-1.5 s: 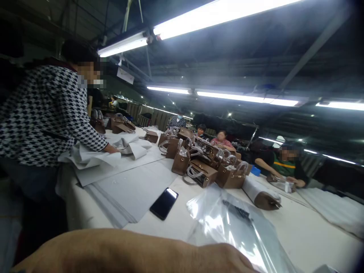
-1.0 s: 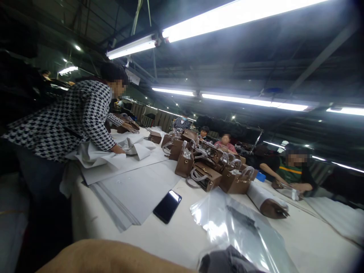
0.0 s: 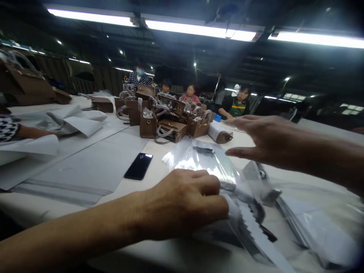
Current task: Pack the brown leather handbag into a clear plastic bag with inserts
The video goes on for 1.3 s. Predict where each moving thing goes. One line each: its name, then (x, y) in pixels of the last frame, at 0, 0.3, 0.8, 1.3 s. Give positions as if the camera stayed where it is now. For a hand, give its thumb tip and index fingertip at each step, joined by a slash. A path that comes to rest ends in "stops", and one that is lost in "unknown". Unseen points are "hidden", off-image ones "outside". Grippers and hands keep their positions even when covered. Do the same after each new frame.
handbag packed in clear plastic: (242, 216) (224, 209) (229, 208) (222, 200)
left hand: (218, 206)/(213, 214) (228, 193)/(219, 196) (230, 186)/(224, 187) (227, 159)/(214, 166)

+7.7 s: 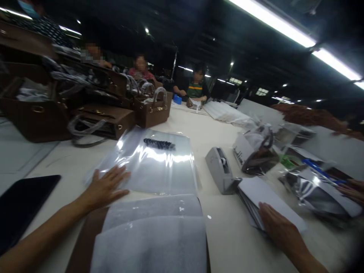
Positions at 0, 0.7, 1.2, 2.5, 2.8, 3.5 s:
clear plastic bag with printed warning: (154, 161) (154, 161) (154, 161) (166, 164) stops
left hand: (128, 190)/(132, 174) (139, 182)/(133, 170) (137, 182)/(131, 171) (158, 180)/(159, 176) (158, 170)/(156, 172) (165, 173)/(162, 167)
right hand: (266, 216)/(261, 208) (253, 200)/(254, 194) (247, 201)/(243, 188) unknown

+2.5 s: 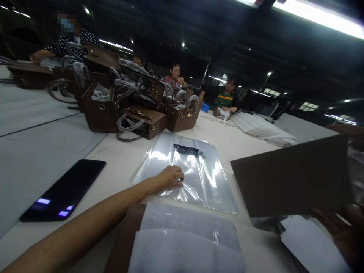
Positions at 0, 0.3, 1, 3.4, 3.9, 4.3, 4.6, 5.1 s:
clear plastic bag with printed warning: (188, 171) (188, 172) (187, 170) (184, 164) (185, 166) (186, 165) (186, 166) (184, 168)
brown cardboard insert: hidden hidden (258, 149) (234, 214) (227, 213) (222, 200) (218, 192) (195, 168)
left hand: (183, 187)/(183, 182) (183, 176)/(181, 177) (192, 182)/(189, 174) (182, 186)/(185, 188) (183, 191)/(190, 177) (182, 191)/(194, 175) (178, 181)/(193, 173) (185, 184)/(202, 178)

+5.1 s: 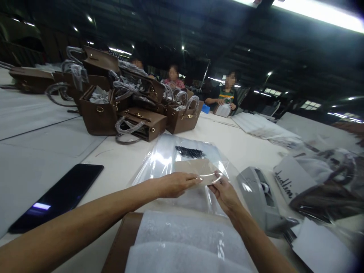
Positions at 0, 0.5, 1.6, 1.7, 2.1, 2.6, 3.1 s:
clear plastic bag with printed warning: (185, 171) (184, 169) (191, 176) (191, 176) (191, 176) (191, 176) (188, 177)
brown cardboard insert: (196, 171) (193, 163) stops
white card insert: hidden outside outside outside outside (196, 246) (196, 246)
left hand: (185, 188)/(204, 182) (176, 189)/(198, 186) (121, 207)/(137, 184) (97, 257)/(129, 210) outside/(188, 267) (162, 179)/(169, 175) (173, 207)/(179, 193)
right hand: (211, 179)/(214, 170) (218, 192)/(215, 185) unknown

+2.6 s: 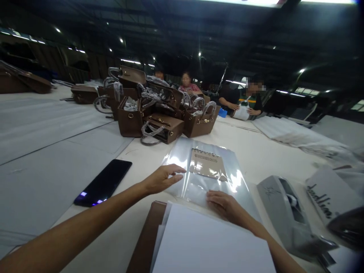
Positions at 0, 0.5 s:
left hand: (182, 175)/(187, 173) (189, 203)/(196, 192)

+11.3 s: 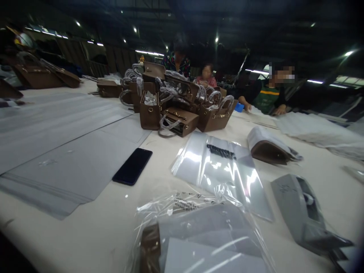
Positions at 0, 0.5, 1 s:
brown handbag with white foam wrap: (196, 243) (240, 183) (255, 202)
clear plastic bag with printed warning: (199, 231) (239, 173) (264, 192)
brown cardboard insert: (191, 203) (213, 151) (231, 151)
white card insert: (210, 259) (228, 254) (248, 248)

